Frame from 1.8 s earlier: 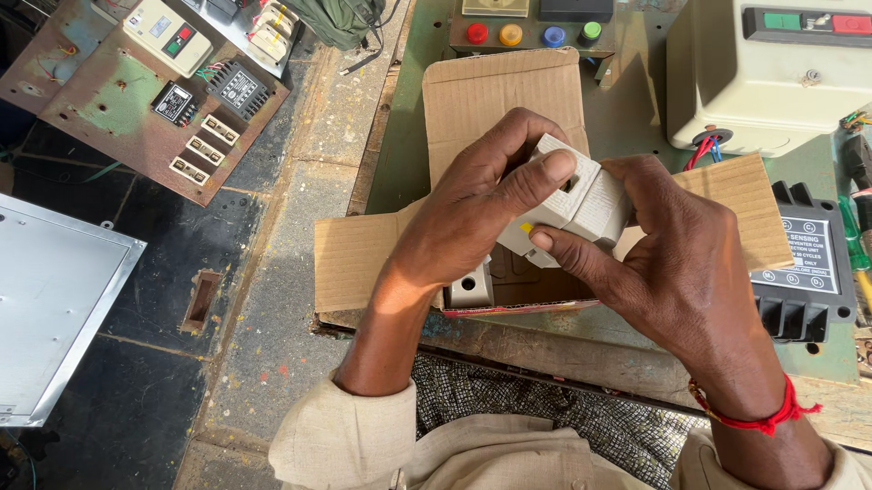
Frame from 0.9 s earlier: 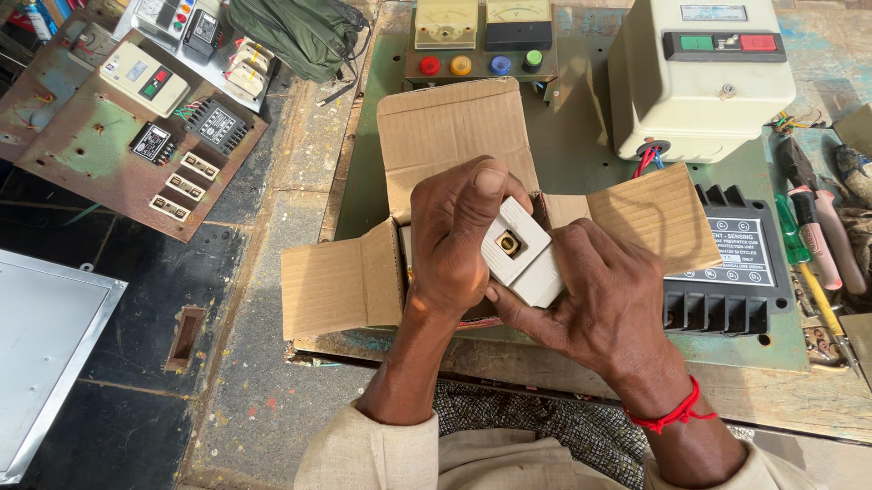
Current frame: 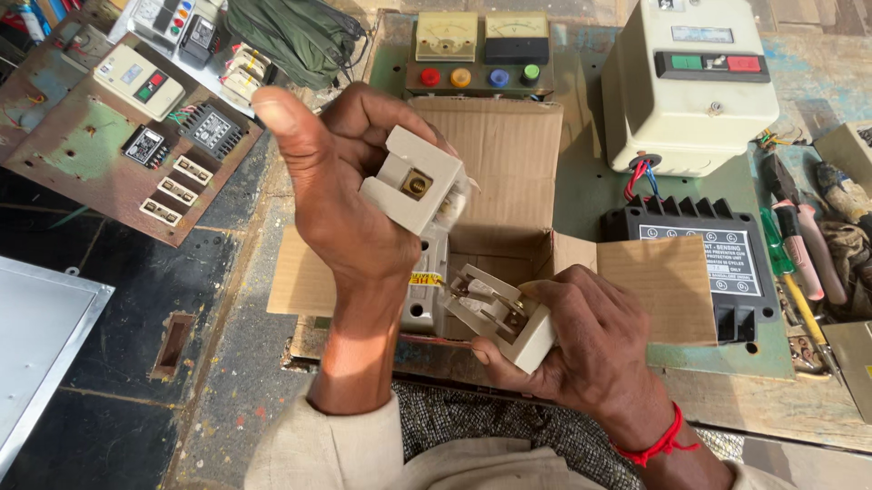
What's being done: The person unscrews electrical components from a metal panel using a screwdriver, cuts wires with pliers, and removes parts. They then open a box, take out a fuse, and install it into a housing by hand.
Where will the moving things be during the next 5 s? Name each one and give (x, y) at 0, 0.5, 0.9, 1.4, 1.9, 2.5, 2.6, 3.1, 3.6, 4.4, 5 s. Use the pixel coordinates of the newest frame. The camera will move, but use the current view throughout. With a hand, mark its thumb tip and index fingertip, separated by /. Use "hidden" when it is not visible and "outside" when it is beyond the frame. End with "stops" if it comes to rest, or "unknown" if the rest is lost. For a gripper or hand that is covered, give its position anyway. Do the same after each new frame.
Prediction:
white porcelain fuse base: (416, 184) (436, 230) (451, 236) (470, 239) (503, 244) (516, 262) (520, 259) (524, 263) (532, 271) (767, 196) (863, 215)
white porcelain fuse carrier: (501, 316) (564, 305) (570, 296) (576, 274) (567, 227) (575, 246) (575, 243) (573, 241) (574, 251) outside outside
left hand: (270, 142)/(415, 166) (285, 172)/(405, 181) (316, 166)/(420, 182) (353, 156)/(455, 188) (432, 143)/(501, 178) (480, 151)/(522, 172) (482, 151)/(523, 175) (508, 153)/(545, 181) (526, 170)/(555, 171) (783, 148)/(731, 98) (837, 308)/(823, 240)
right hand: (487, 352)/(540, 310) (561, 317)/(613, 278) (560, 298)/(607, 257) (533, 303)/(590, 238) (532, 221)/(547, 194) (561, 192)/(538, 185) (560, 194)/(535, 185) (544, 200)/(544, 196) (566, 189)/(538, 195) (794, 153)/(799, 107) (860, 182)/outside

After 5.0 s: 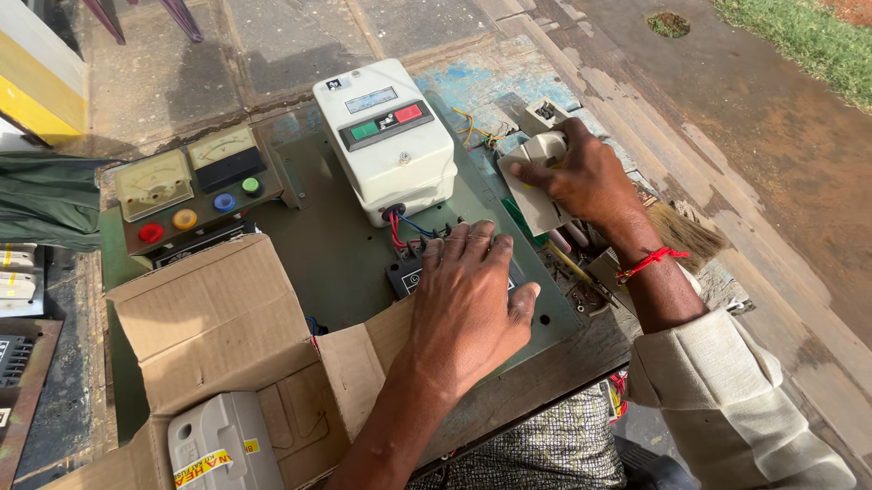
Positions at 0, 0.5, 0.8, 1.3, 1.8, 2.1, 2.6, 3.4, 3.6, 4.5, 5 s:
white porcelain fuse base: (531, 193) (521, 159) (502, 132) (478, 60) (480, 92) (482, 103) stops
white porcelain fuse carrier: (548, 152) (539, 127) (509, 107) (486, 46) (476, 65) (493, 84) stops
white porcelain fuse base: (253, 446) (253, 446) (253, 446) hidden hidden hidden hidden hidden hidden (269, 440) (284, 436)
white porcelain fuse carrier: (204, 456) (204, 456) (204, 456) (204, 456) (204, 456) (204, 456) (204, 456) (204, 456) (234, 461) (297, 411) (313, 403)
open cardboard box: (259, 402) (259, 402) (259, 402) (259, 402) (259, 402) (259, 402) (259, 402) (281, 375) (254, 396) (253, 403) (255, 404)
left hand: (530, 294)/(500, 241) (540, 296)/(511, 230) (571, 241)/(541, 167) (497, 137)/(487, 79) (506, 178)/(493, 130) (519, 165)/(502, 129) (524, 305)/(520, 266) (181, 433)/(189, 405) (154, 456)/(159, 426) (160, 457)/(161, 424) (173, 457)/(167, 425)
right hand: (512, 173)/(552, 141) (508, 156)/(544, 118) (491, 133)/(525, 101) (470, 77)/(501, 47) (470, 84)/(493, 57) (482, 25)/(514, 16) (444, 155)/(442, 141) outside/(199, 405) outside/(182, 432) (242, 463)/(287, 422) (229, 467)/(289, 434)

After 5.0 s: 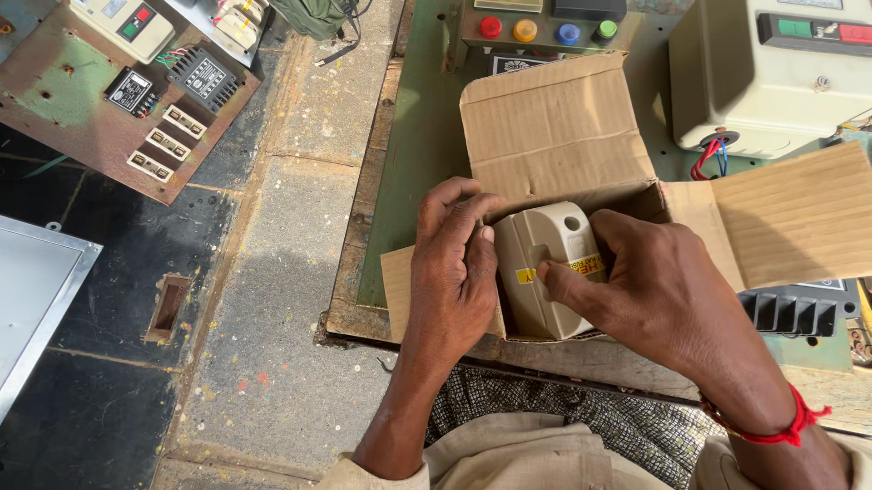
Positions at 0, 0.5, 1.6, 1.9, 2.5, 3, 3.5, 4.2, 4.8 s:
white porcelain fuse base: (522, 276) (712, 198) (671, 271) (704, 286) outside outside outside (706, 138) (700, 143)
white porcelain fuse carrier: (570, 265) (821, 219) (748, 287) (752, 302) (808, 303) (806, 319) (784, 304) (855, 290) (764, 271)
open cardboard box: (572, 231) (555, 234) (533, 215) (675, 227) stops
left hand: (483, 230)/(498, 199) (471, 238)/(497, 202) (532, 314)/(514, 294) (773, 257)/(707, 190) outside outside outside/(866, 202) outside/(732, 33) outside/(707, 48)
right hand: (538, 270)/(592, 278) (811, 227)/(781, 203) (781, 280)/(738, 234) (775, 312)/(733, 248) (761, 324)/(811, 237) (741, 316)/(832, 253) (735, 303)/(834, 258) (847, 311)/outside (759, 295)/(821, 249)

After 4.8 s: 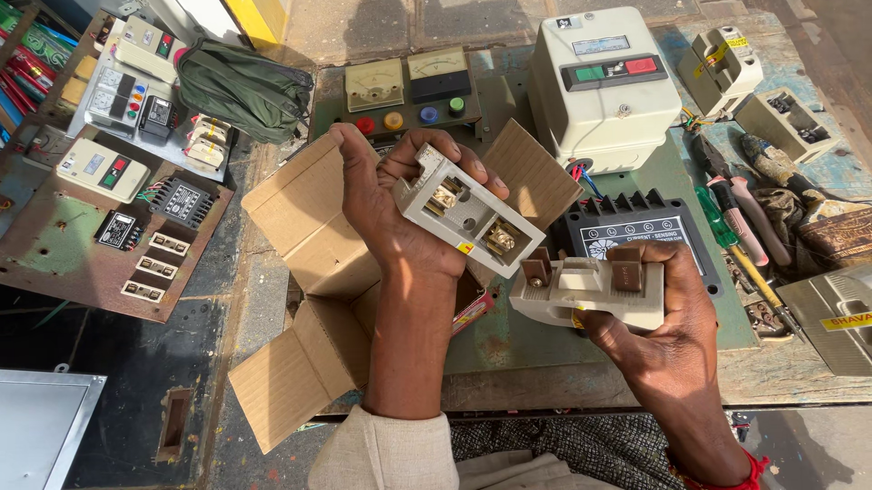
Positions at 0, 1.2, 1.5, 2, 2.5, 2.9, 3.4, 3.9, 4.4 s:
white porcelain fuse base: (471, 215) (537, 240) (536, 245) (554, 255) (605, 261) (542, 288) (435, 310) (310, 346) (281, 348)
white porcelain fuse carrier: (589, 290) (675, 293) (618, 283) (607, 279) (635, 329) (585, 335) (488, 346) (370, 356) (341, 349)
open cardboard box: (361, 299) (361, 299) (361, 299) (361, 299) (361, 299) (372, 297) (250, 355) (132, 414) (172, 408)
left hand: (326, 136)/(442, 155) (434, 142)/(520, 179) (466, 152)/(523, 190) (525, 172)/(551, 195) (613, 285)/(554, 188) (484, 348)/(444, 312) (336, 381)/(332, 357) (230, 391)/(195, 366) (210, 366)/(228, 333)
right hand: (581, 313)/(615, 265) (717, 284)/(676, 224) (614, 275)/(635, 208) (556, 297)/(611, 219) (622, 294)/(612, 229) (559, 305)/(557, 249) (441, 326)/(443, 278) (308, 354)/(323, 308) (274, 356)/(298, 313)

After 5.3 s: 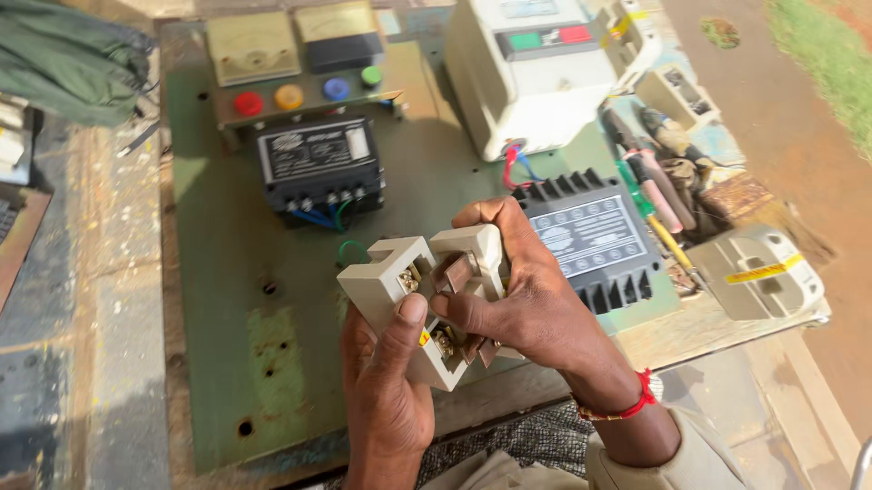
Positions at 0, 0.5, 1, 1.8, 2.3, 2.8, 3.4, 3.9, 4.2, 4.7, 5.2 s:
white porcelain fuse base: (406, 308) (654, 203) (663, 183) (604, 244) (615, 249) (712, 240) (660, 234) (633, 237) (620, 229) (605, 227) (631, 227)
white porcelain fuse carrier: (473, 279) (742, 142) (692, 77) (687, 117) stops
left hand: (409, 306)/(405, 262) (653, 175)/(624, 149) (667, 158)/(623, 123) (587, 196)/(567, 162) (618, 273)/(577, 189) (713, 266)/(688, 185) (665, 258)/(647, 185) (622, 254)/(627, 187) (641, 293)/(612, 187) (604, 288)/(588, 191) (599, 280)/(628, 197)
right hand: (438, 303)/(456, 229) (711, 134)/(733, 113) (660, 103)/(679, 89) (597, 336)/(604, 168) (602, 328)/(635, 169) (742, 256)/(733, 237) (718, 266)/(716, 249) (715, 262)/(715, 248) (711, 262)/(711, 249) (705, 246)/(705, 238) (733, 248)/(730, 225)

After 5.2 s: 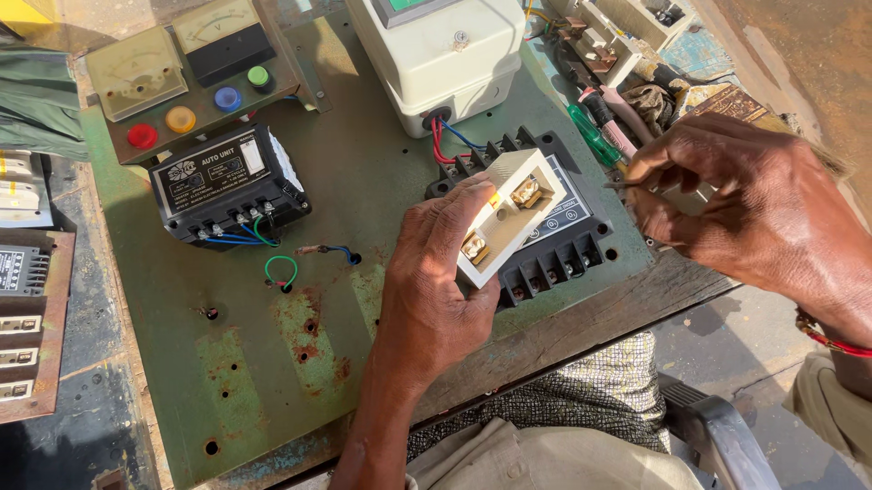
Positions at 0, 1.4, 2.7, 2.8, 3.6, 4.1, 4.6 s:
small metal screws: (621, 184) (508, 216) (502, 216) (502, 215) (568, 212) (562, 222) (516, 210)
right hand: (640, 211)/(636, 183) (529, 230)/(513, 206) (518, 219)/(516, 204) (521, 218)/(519, 205) (520, 216)/(525, 200) (521, 218)/(527, 206) (526, 227)/(531, 199)

